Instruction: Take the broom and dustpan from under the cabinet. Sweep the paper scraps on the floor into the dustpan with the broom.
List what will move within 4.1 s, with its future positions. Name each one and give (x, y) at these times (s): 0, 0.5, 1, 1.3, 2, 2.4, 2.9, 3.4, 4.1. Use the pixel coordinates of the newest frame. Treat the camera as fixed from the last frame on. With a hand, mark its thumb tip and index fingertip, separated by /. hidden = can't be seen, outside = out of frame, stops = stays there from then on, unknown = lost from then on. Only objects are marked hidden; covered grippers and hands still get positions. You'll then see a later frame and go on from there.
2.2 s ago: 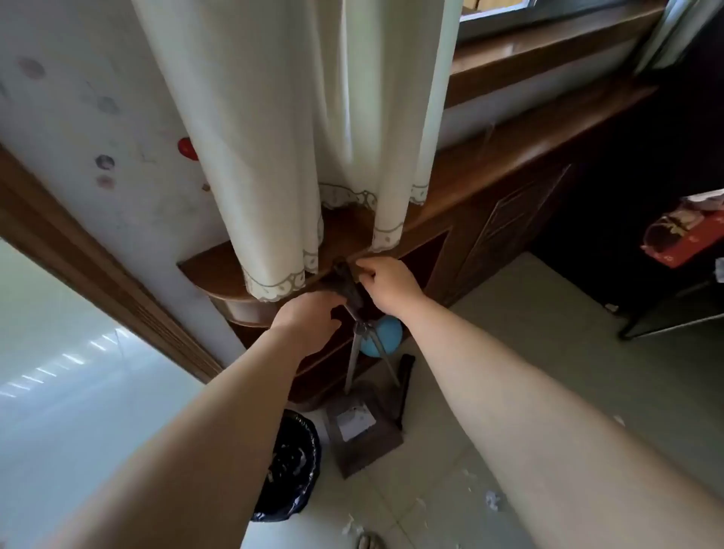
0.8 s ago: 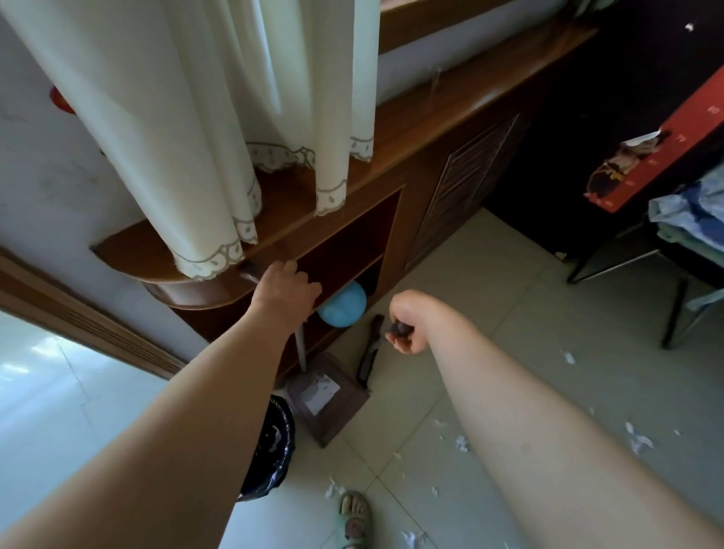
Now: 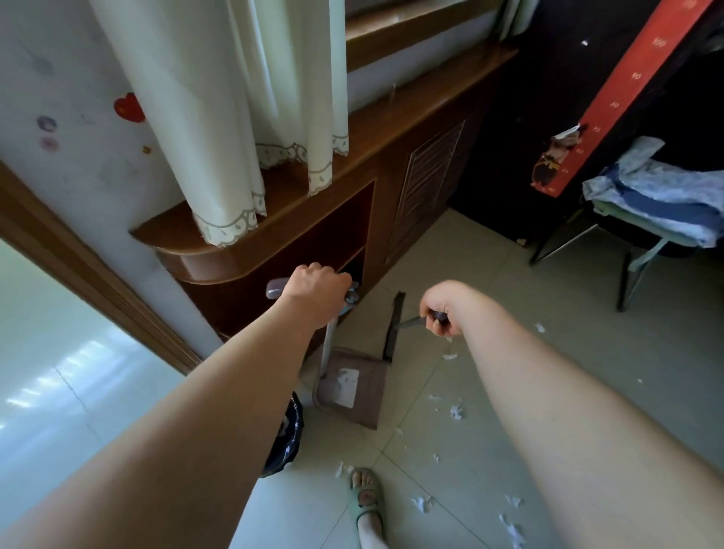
broom with grey handle: (403, 325) (420, 454) outside outside outside outside outside outside outside
mauve long-handled dustpan: (346, 385) outside outside outside outside outside outside outside outside
left hand: (340, 292)/(341, 282) (354, 425)/(341, 396) outside outside outside outside outside outside outside
right hand: (429, 318)/(428, 314) (487, 478)/(475, 486) outside outside outside outside outside outside outside

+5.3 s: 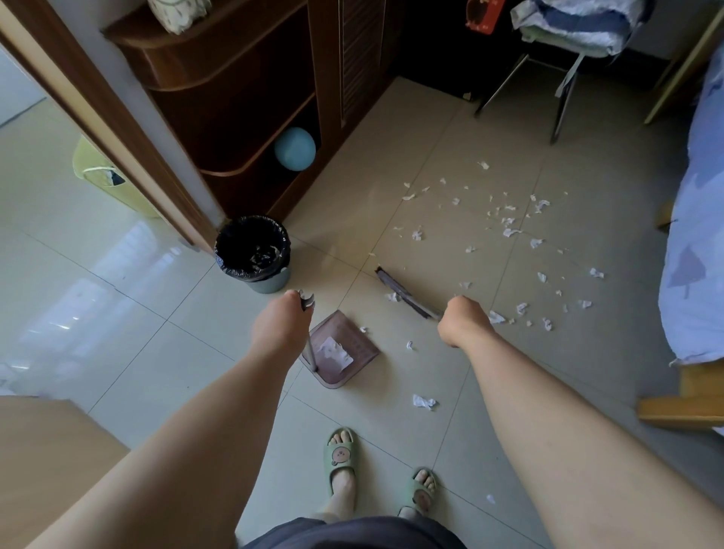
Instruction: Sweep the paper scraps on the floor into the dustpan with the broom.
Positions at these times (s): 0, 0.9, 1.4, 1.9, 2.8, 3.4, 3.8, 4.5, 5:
broom with grey handle: (407, 298) (359, 292) (352, 303) (346, 305) (345, 337) (350, 320) (350, 342) (330, 311) (323, 313)
mauve long-handled dustpan: (337, 349) (315, 351) (307, 341) (309, 354) (310, 362) (311, 359) (306, 363) (288, 359) (285, 366)
small white paper scrap: (364, 329) (340, 338) (336, 335) (325, 329) hidden hidden hidden hidden hidden
left hand: (305, 300)/(297, 311) (276, 302)/(271, 315) (266, 300)/(261, 311) (269, 309)/(266, 318) (260, 324)/(261, 332) (259, 325)/(258, 335) (257, 325)/(258, 337) (233, 317)/(234, 328) (240, 311)/(241, 323)
right hand: (453, 328)/(450, 323) (418, 289)/(424, 287) (404, 308)/(405, 308) (400, 287)/(414, 285) (404, 295)/(412, 289) (401, 301)/(403, 293) (411, 295)/(415, 283) (383, 305)/(384, 306) (381, 275)/(396, 267)

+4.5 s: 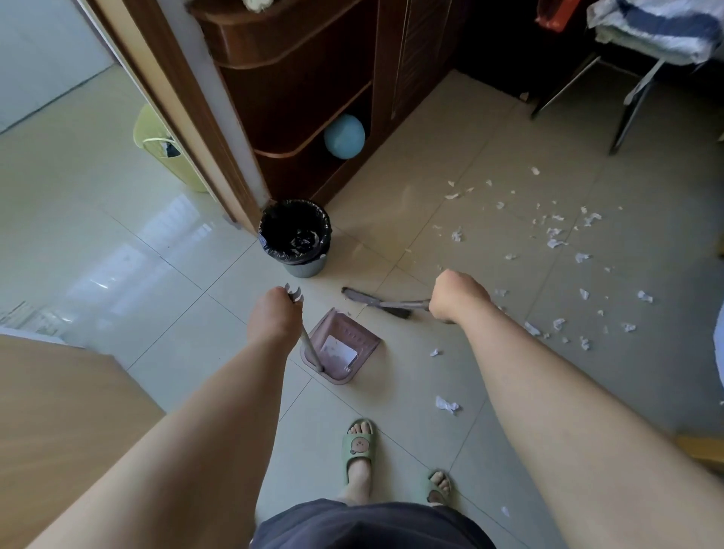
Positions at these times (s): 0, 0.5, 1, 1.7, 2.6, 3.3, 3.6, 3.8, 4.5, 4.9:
broom with grey handle: (387, 304) (386, 306) (430, 327) (513, 398) (548, 460) (508, 416) (495, 423) (537, 403) (688, 398) (673, 365)
mauve long-handled dustpan: (339, 346) (336, 353) (357, 356) (447, 411) (467, 460) (433, 425) (430, 424) (447, 415) (571, 367) (595, 365)
left hand: (291, 299)/(290, 310) (299, 294)/(297, 306) (332, 296)/(319, 305) (423, 343)/(410, 342) (449, 374)/(439, 371) (414, 361)/(401, 362) (427, 347)/(411, 348) (459, 337)/(445, 336) (566, 305)/(550, 305) (582, 302)/(565, 299)
right hand: (442, 305)/(444, 306) (448, 275)/(469, 268) (497, 313)/(508, 318) (589, 405)/(592, 413) (630, 473)/(616, 477) (575, 436)/(584, 440) (590, 431)/(612, 439) (631, 432)/(651, 435) outside outside

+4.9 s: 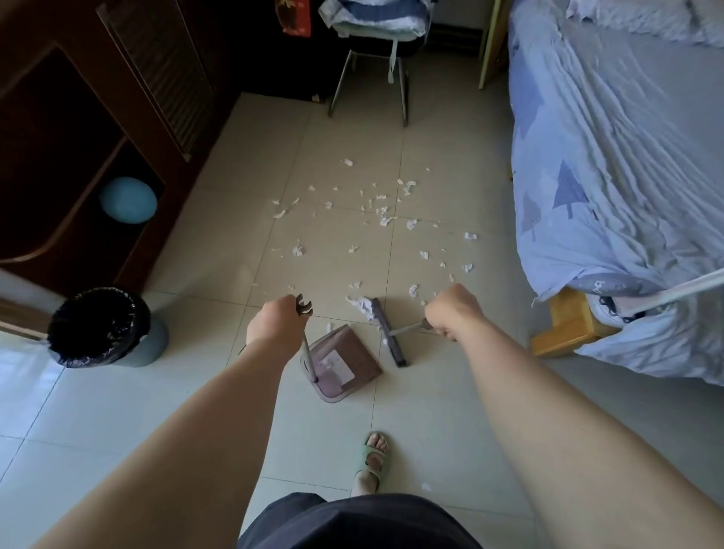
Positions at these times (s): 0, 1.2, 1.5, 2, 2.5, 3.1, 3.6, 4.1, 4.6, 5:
broom with grey handle: (396, 332) (368, 294) (362, 315) (352, 283) (335, 325) (358, 309) (371, 343) (354, 337) (355, 350) (387, 327)
mauve long-handled dustpan: (338, 363) (313, 349) (315, 344) (306, 357) (306, 359) (312, 363) (317, 369) (313, 373) (314, 371) (335, 352)
left hand: (303, 311)/(292, 313) (250, 300)/(246, 306) (269, 301)/(266, 310) (254, 314)/(250, 324) (253, 316)/(251, 328) (258, 329)/(249, 333) (262, 328)/(255, 331) (255, 337)/(252, 337) (265, 324)/(256, 327) (283, 310)/(275, 312)
right hand: (437, 317)/(435, 319) (416, 293)/(410, 292) (421, 283)/(410, 281) (419, 262)/(411, 261) (391, 284)/(402, 276) (430, 281)/(432, 275) (426, 316)/(431, 313) (412, 296)/(429, 282) (412, 307)/(427, 299) (443, 294)/(458, 291)

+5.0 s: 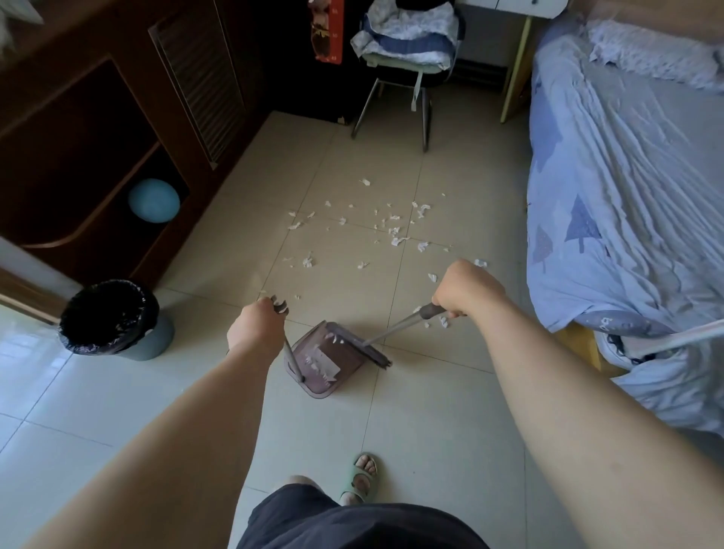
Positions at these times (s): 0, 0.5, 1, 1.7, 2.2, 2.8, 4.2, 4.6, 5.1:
broom with grey handle: (376, 338) (346, 324) (235, 348) (113, 376) (102, 374) (212, 309) (349, 218) (349, 241) (362, 245)
mauve long-handled dustpan: (324, 360) (291, 385) (207, 433) (83, 512) (85, 471) (133, 419) (298, 285) (315, 272) (313, 278)
left hand: (278, 312)/(270, 315) (233, 334)/(225, 340) (117, 391)/(120, 394) outside outside (42, 383)/(43, 393) (230, 252)/(224, 259) (252, 252)/(245, 260) (261, 252)/(251, 260)
right hand: (435, 311)/(449, 309) (402, 305)/(406, 299) (294, 308)/(299, 305) (188, 349)/(176, 349) (170, 358)/(169, 356) (256, 297)/(266, 298) (390, 203)/(395, 206) (404, 217)/(405, 219) (401, 242)/(406, 246)

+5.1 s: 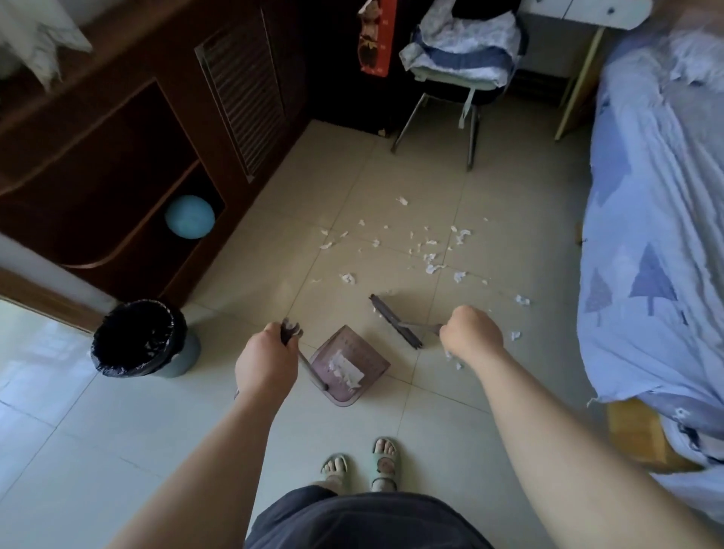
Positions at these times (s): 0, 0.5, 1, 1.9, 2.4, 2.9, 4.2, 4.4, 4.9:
broom with grey handle: (403, 324) (396, 351) (485, 362) (489, 356) (606, 388) (538, 369) (491, 277) (513, 258) (619, 256)
mauve long-handled dustpan: (346, 367) (342, 383) (395, 384) (461, 412) (505, 410) (517, 404) (482, 296) (492, 285) (547, 264)
left hand: (291, 333)/(280, 341) (296, 339)/(285, 345) (353, 334)/(341, 338) (408, 373)/(397, 380) (446, 372)/(435, 375) (451, 369)/(438, 369) (441, 258)/(430, 264) (452, 247)/(442, 253) (502, 230)/(495, 234)
right hand: (450, 328)/(454, 331) (437, 393)/(428, 389) (509, 406)/(502, 398) (523, 399)/(525, 391) (620, 433)/(620, 422) (565, 412)/(566, 403) (529, 307)/(531, 300) (541, 297)/(546, 291) (641, 288)/(634, 276)

